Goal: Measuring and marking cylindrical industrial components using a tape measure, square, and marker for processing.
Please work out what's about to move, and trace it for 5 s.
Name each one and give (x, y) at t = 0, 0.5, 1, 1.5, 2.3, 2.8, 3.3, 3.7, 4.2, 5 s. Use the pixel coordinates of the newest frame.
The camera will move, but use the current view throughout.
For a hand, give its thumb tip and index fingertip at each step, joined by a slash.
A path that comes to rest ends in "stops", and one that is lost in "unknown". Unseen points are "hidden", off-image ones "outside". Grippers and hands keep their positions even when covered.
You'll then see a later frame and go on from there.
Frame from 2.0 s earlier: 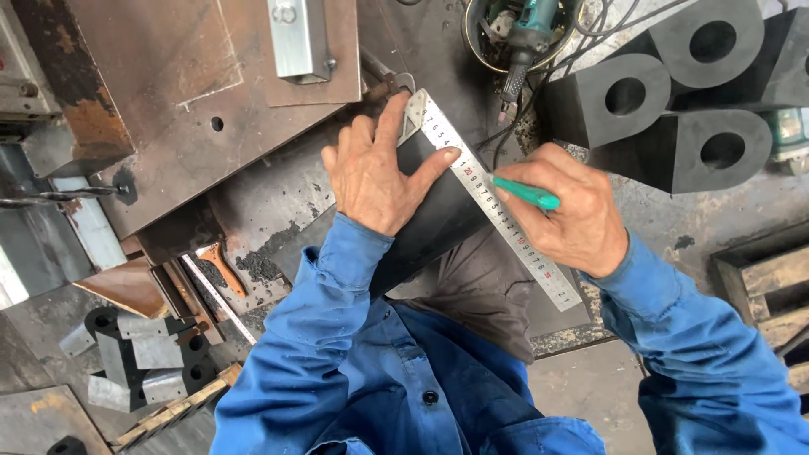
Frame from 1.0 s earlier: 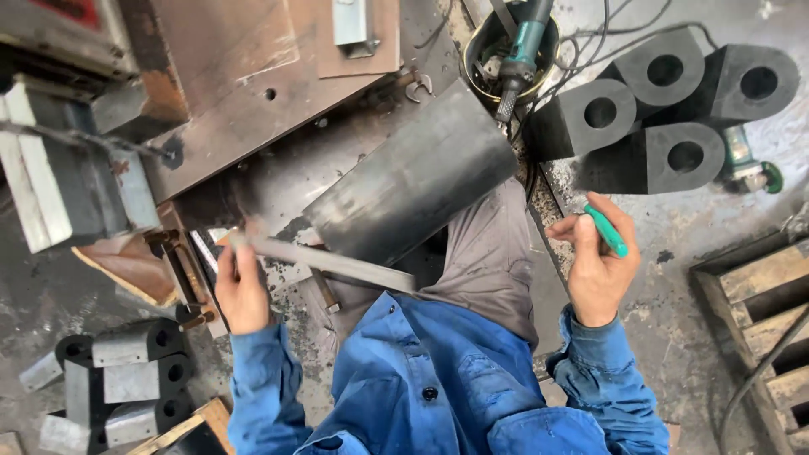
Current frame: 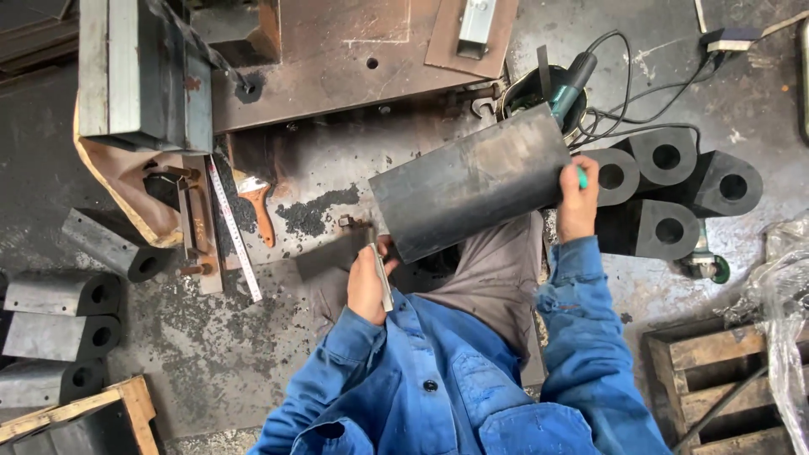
steel try square: (379, 268) (378, 213) (421, 152) (444, 124) (427, 125) (531, 203) (562, 198) stops
green marker pen: (580, 178) (601, 186) (588, 198) (592, 168) (562, 233) (575, 280) (559, 284) stops
long black rubber block with bore: (470, 183) (474, 216) (477, 201) (469, 198) (466, 182) stops
left hand: (361, 245)/(383, 239) (351, 205)/(377, 210) (364, 197)/(386, 199) (365, 157)/(371, 165) (366, 162)/(371, 166) (478, 259)/(506, 244) (510, 256)/(546, 243) stops
right hand: (569, 169)/(571, 162) (570, 183)/(586, 186) (565, 192)/(582, 183) (563, 169)/(577, 170) (552, 220)/(557, 221) (560, 265)/(573, 264) (537, 271)/(557, 267) stops

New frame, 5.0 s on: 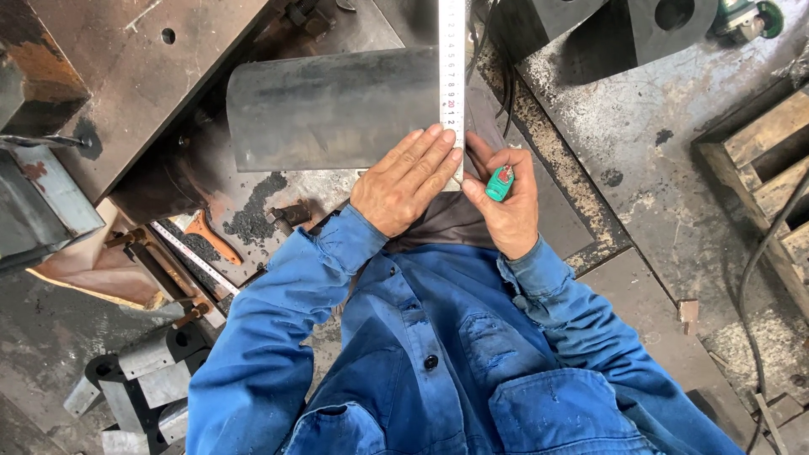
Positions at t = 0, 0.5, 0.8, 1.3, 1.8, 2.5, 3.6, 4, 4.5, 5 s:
steel try square: (451, 83) (451, 83) (454, 80) (452, 79) (445, 79) (444, 79) (443, 78) (449, 79) (395, 147) (195, 328)
green marker pen: (499, 183) (500, 183) (502, 181) (541, 134) (503, 94) (495, 81) (494, 98) (496, 175) (585, 201) (344, 285)
left hand: (433, 181)/(457, 148) (432, 180)/(455, 147) (434, 180)/(456, 146) (431, 179)/(456, 144) (434, 176)/(454, 140) (437, 179)/(456, 142) (436, 183)/(455, 145) (438, 181)/(457, 145) (319, 229)/(313, 209) (240, 348)/(263, 333)
right hand: (468, 183)/(489, 164) (468, 183)/(489, 164) (470, 183)/(492, 164) (522, 129)/(518, 98) (478, 96)/(484, 81) (471, 85)/(478, 76) (470, 105)/(476, 99) (476, 178)/(479, 170) (559, 200)/(554, 199) (338, 299)/(335, 279)

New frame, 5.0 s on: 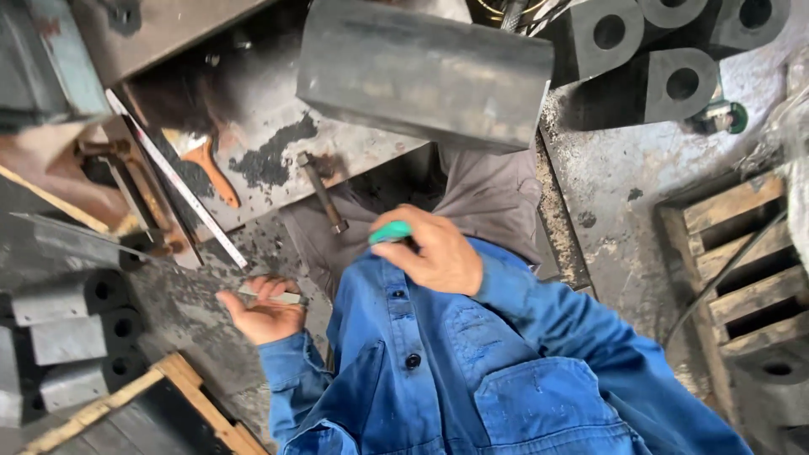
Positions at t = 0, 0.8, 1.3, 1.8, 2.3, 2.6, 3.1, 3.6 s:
steel try square: (171, 262) (205, 290) (121, 197) (148, 165) (152, 137) stops
green marker pen: (389, 234) (345, 217) (397, 176) outside hidden hidden hidden hidden
left hand: (214, 295)/(244, 285) (218, 311)/(252, 300) (162, 248)/(180, 228) (151, 177)/(169, 175) (248, 168)/(240, 160) (329, 73)/(299, 57) (335, 50)/(309, 49) (316, 34)/(303, 56)
right hand: (380, 247)/(380, 226) (336, 234)/(329, 210) (380, 203)/(373, 172) outside outside outside outside (514, 133)/(519, 97)

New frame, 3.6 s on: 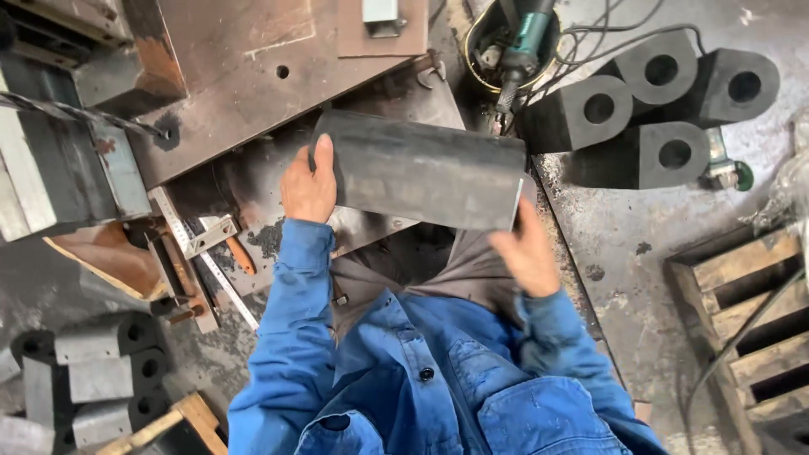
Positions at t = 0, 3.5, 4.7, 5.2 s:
long black rubber block with bore: (420, 171) (340, 194) stops
green angle grinder: (723, 164) outside hidden outside
left hand: (324, 141)/(315, 152) (642, 3)/outside outside outside
right hand: (499, 223)/(504, 189) outside unknown

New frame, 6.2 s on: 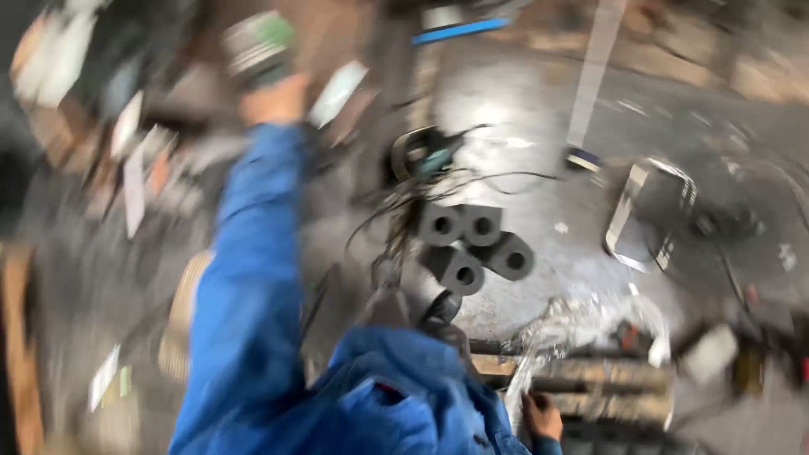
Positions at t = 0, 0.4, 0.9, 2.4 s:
green angle grinder: (263, 61) (249, 93) (287, 60) hidden
clear plastic wrap: (562, 335) (573, 333) (604, 323) hidden
left hand: (302, 81)/(288, 95) (261, 79)/(235, 90) (306, 66)/(277, 50) (630, 21)/(612, 22)
right hand: (526, 395)/(532, 394) (500, 454)/outside (530, 397)/(530, 399) outside

